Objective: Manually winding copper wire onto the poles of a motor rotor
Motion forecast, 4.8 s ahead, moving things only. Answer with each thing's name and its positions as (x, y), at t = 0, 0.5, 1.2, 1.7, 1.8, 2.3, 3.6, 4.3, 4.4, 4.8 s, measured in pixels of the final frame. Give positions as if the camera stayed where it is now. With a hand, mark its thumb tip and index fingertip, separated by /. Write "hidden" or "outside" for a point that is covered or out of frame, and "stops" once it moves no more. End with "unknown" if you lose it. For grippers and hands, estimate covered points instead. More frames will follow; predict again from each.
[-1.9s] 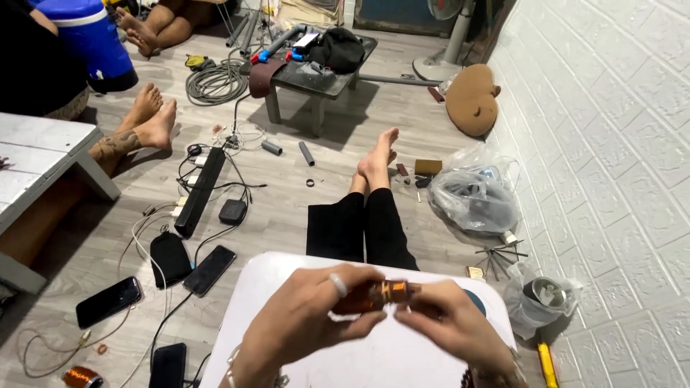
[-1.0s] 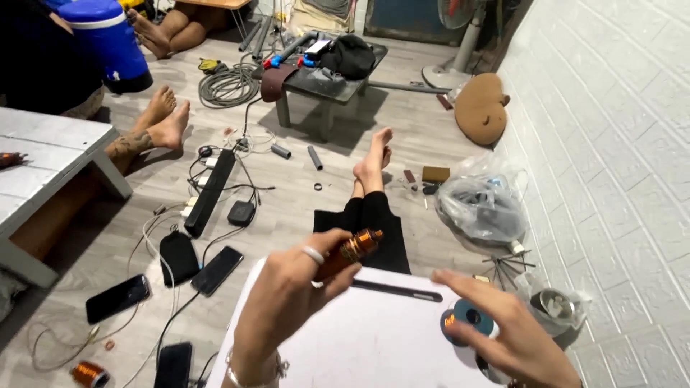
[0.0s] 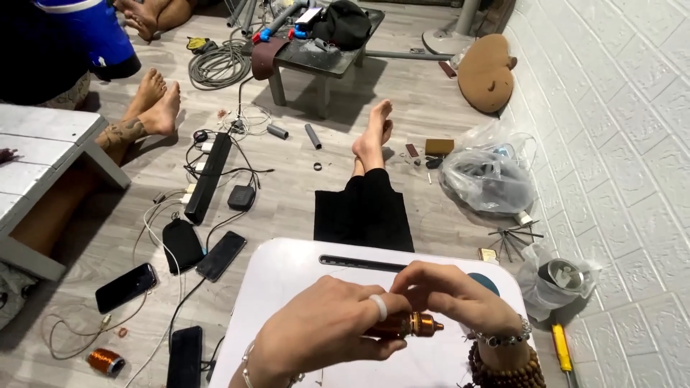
copper-wound motor rotor: (401, 324) (398, 324) (393, 307) (392, 294) (394, 298) (393, 313) (377, 293) (376, 255) (378, 257) (388, 266)
left hand: (394, 344)/(400, 315) (390, 342)/(398, 315) (389, 324)/(389, 296) (393, 317)/(397, 282) (392, 320)/(397, 287) (393, 334)/(395, 302) (386, 316)/(386, 277) (372, 275)/(373, 248) (374, 274)/(374, 248) (381, 288)/(380, 260)
right hand: (427, 298)/(395, 290) (420, 295)/(406, 297) (418, 250)/(411, 250) (432, 301)/(402, 286) (433, 304)/(395, 265) (403, 301)/(401, 306) (420, 297)/(420, 303) (456, 297)/(466, 224) (453, 301)/(480, 217) (408, 286)/(401, 274)

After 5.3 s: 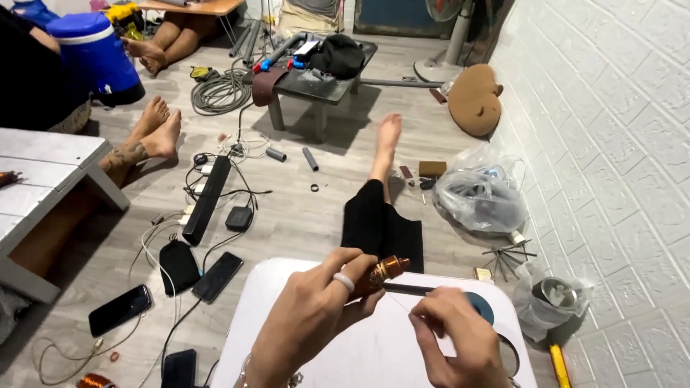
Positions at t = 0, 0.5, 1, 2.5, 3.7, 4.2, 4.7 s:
copper-wound motor rotor: (375, 275) (377, 287) (381, 285) (408, 353) (400, 313) (402, 319) (390, 297)
thin copper wire strand: (400, 304) (397, 302) (395, 300) (419, 336) hidden hidden (399, 308)
left hand: (375, 298)/(369, 262) (382, 311)/(376, 271) (385, 307)/(380, 268) (407, 366)/(413, 338) (394, 333)/(397, 298) (398, 340)/(408, 302) (389, 317)/(390, 277)
right hand: (415, 321)/(417, 318) (408, 310)/(407, 305) (399, 314)/(397, 302) (421, 349)/(420, 338) (412, 327)/(401, 318) (401, 324)/(395, 321) (409, 324)/(409, 318)

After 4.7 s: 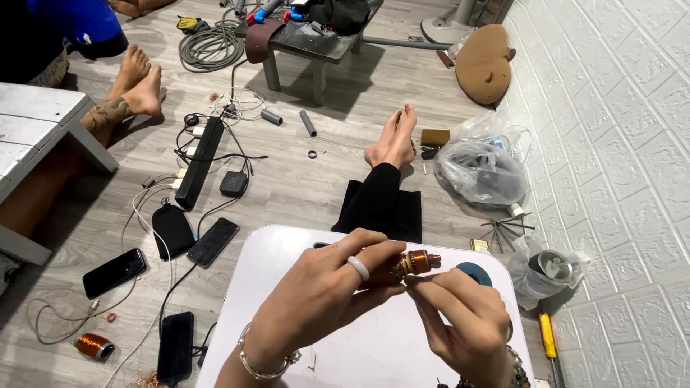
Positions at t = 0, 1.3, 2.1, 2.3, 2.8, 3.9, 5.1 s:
copper-wound motor rotor: (397, 267) (418, 324) (389, 264) (390, 268) (401, 314) (401, 279) (390, 249)
thin copper wire strand: (404, 278) (418, 304) (397, 278) (400, 284) (406, 300) hidden (396, 264)
left hand: (395, 288)/(398, 247) (407, 338)/(411, 308) (387, 288)/(389, 248) (387, 286)/(386, 256) (387, 329)/(391, 303) (396, 294)/(392, 272) (391, 268)/(386, 235)
right hand: (413, 294)/(414, 289) (427, 303)/(419, 297) (406, 296)/(405, 289) (408, 296)/(409, 294) (415, 301)/(410, 293) (416, 292)/(413, 289) (401, 279)/(396, 272)

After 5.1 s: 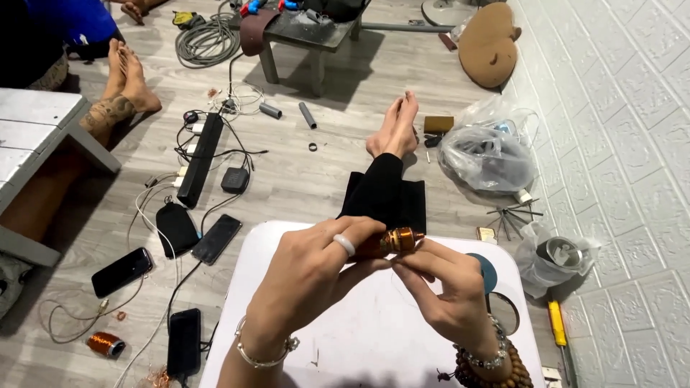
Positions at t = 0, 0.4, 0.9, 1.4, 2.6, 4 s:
copper-wound motor rotor: (384, 242) (396, 266) (421, 307) (387, 244) (411, 308) (416, 322)
thin copper wire strand: (391, 258) (402, 268) (417, 282) (394, 262) (427, 290) (419, 277)
left hand: (385, 262)/(379, 229) (393, 280)/(391, 255) (409, 318)/(411, 293) (385, 263)/(383, 232) (404, 324)/(404, 298) (412, 339)/(407, 303)
right hand: (397, 273)/(392, 266) (419, 276)/(415, 268) (423, 277)/(415, 274) (404, 282)/(399, 273) (434, 287)/(434, 274) (422, 266)/(420, 261)

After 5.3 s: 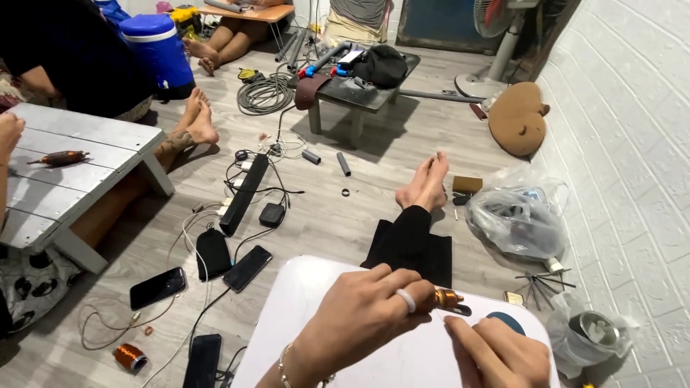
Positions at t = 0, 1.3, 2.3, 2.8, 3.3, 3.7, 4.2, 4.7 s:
copper-wound motor rotor: (431, 297) (445, 358) (438, 349) (436, 292) (443, 314) (452, 346) (428, 306) (430, 309)
thin copper wire strand: hidden (453, 337) (444, 321) (440, 313) (456, 326) (458, 332) hidden hidden
left hand: (424, 316)/(424, 294) (439, 371)/(441, 344) (436, 370)/(439, 331) (434, 314)/(433, 271) (437, 327)/(439, 298) (443, 358)/(452, 325) (425, 328)/(427, 289) (423, 325)/(426, 295)
right hand: (454, 327)/(451, 324) (459, 334)/(459, 324) (445, 349)/(435, 335) (450, 335)/(448, 322) (464, 330)/(466, 331) (463, 331)/(462, 321) (442, 334)/(435, 328) (448, 327)/(443, 321)

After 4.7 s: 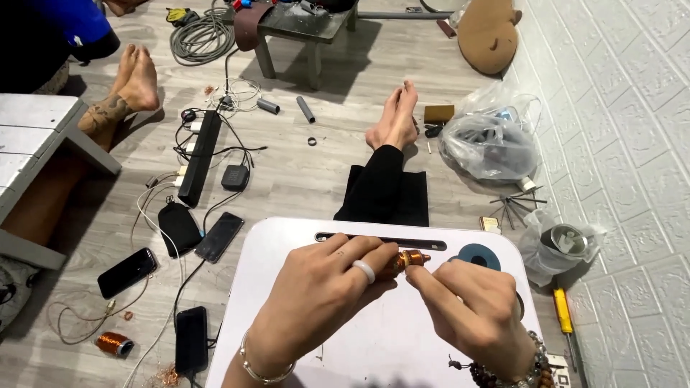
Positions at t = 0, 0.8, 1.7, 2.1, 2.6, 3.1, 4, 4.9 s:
copper-wound motor rotor: (397, 262) (409, 306) (405, 279) (412, 299) (382, 235) (397, 277) (385, 237) (397, 298)
thin copper wire strand: hidden hidden hidden hidden (392, 251) (393, 251) (394, 252) (408, 283)
left hand: (391, 279)/(392, 248) (403, 324)/(411, 282) (396, 292)/(402, 259) (403, 313)/(412, 277) (381, 256)/(376, 212) (390, 290)/(396, 256) (390, 258)/(381, 215) (389, 314)/(398, 278)
right hand: (418, 276)/(413, 271) (423, 293)/(411, 283) (415, 272)/(413, 261) (418, 277)/(409, 272) (403, 264)/(400, 256) (412, 272)/(410, 262) (401, 267)/(399, 256) (418, 289)/(412, 282)

